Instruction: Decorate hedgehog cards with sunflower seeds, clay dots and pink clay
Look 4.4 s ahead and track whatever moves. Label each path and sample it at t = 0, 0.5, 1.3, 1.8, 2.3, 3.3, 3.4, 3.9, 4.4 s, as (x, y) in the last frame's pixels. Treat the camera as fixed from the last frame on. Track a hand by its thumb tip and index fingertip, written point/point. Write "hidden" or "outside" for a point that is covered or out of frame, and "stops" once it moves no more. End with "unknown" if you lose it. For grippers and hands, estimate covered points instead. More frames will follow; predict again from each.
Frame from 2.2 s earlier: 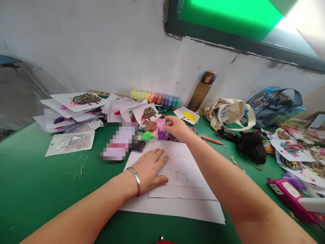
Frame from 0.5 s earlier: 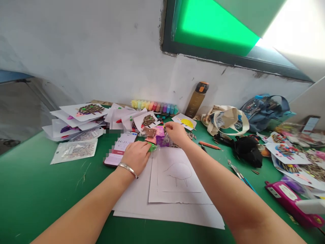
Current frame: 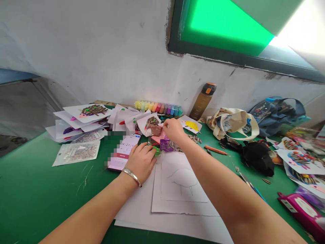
bag of pink clay: (157, 139) (177, 145) (189, 156) (184, 159) (185, 160) (190, 160) (191, 160) (188, 158) (186, 160)
bag of brown clay: (156, 129) (161, 134) stops
left hand: (154, 157)/(157, 153) (171, 152)/(167, 142) (182, 150)/(178, 155) (179, 152)/(176, 156) (179, 152)/(175, 150) (191, 178)/(186, 150) (191, 174)/(188, 155) (184, 166)/(186, 165) (181, 166)/(181, 172)
right hand: (165, 127)/(163, 128) (186, 134)/(186, 138) (205, 152)/(198, 157) (195, 159)/(192, 167) (192, 162)/(196, 169) (195, 163)/(193, 173) (192, 163)/(188, 171) (187, 167)/(184, 176) (189, 166)/(193, 177)

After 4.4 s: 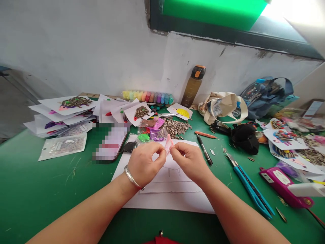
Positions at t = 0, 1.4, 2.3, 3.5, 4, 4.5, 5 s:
bag of pink clay: (169, 144) (165, 153) (167, 151) (168, 157) (168, 154) (167, 154) (166, 156)
left hand: (164, 151)/(165, 156) (163, 136)/(164, 146) (165, 141)/(164, 146) (172, 151)/(168, 154) (168, 143)/(168, 148) (168, 141)/(166, 153) (166, 140)/(163, 153)
right hand: (173, 151)/(176, 160) (169, 154)/(164, 152) (173, 147)/(166, 151) (170, 151)/(167, 161) (173, 147)/(170, 157) (173, 149)/(171, 159) (169, 154)/(163, 154)

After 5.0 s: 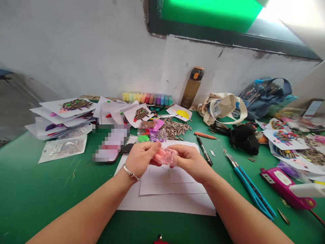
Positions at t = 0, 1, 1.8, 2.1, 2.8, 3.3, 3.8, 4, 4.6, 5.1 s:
bag of pink clay: (166, 157) (167, 152) (169, 157) (171, 157) (171, 155) (170, 158) stops
left hand: (165, 141)/(163, 155) (165, 143)/(167, 153) (167, 149)/(170, 156) (167, 149)/(169, 157) (169, 151)/(168, 159) (168, 152)/(165, 158) (172, 154)/(167, 159) (172, 155)/(166, 159) (170, 153)/(165, 159) (168, 155)/(166, 156)
right hand: (169, 155)/(162, 155) (171, 148)/(163, 154) (170, 153)/(165, 155) (171, 155)/(165, 156) (174, 150)/(168, 155) (169, 157)/(165, 157) (171, 158)/(167, 157) (169, 160)/(165, 158) (170, 157)/(167, 158) (170, 156)/(167, 156)

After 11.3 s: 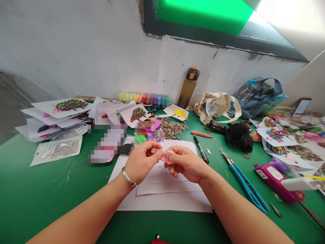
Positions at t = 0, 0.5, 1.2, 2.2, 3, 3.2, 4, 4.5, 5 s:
bag of pink clay: (166, 157) (160, 151) (146, 136) (146, 140) (142, 141) stops
piece of pink clay: hidden (168, 157) (187, 147) hidden hidden hidden hidden (167, 152) (164, 152)
left hand: (165, 151)/(162, 151) (160, 147)/(157, 146) (144, 130)/(140, 130) (148, 136)/(148, 132) (153, 139)/(180, 143) unknown
right hand: (166, 155)/(167, 159) (169, 155)/(166, 153) (183, 142)/(181, 142) (180, 139)/(177, 138) (157, 167)/(163, 135) (146, 195)/(155, 145) (156, 168)/(158, 139) (169, 153)/(167, 141) (166, 153)/(163, 152)

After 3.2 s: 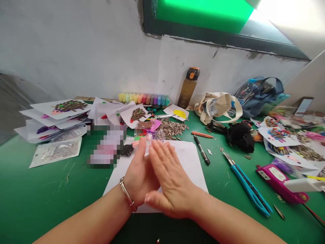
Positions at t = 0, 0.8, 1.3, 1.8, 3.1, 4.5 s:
piece of pink clay: hidden hidden (167, 152) (164, 153) (165, 159) (167, 157)
right hand: (145, 198)/(155, 146) (156, 169)/(158, 140) (169, 154)/(167, 142) (166, 154)/(163, 153) (167, 153)/(166, 155) (169, 153)/(167, 157)

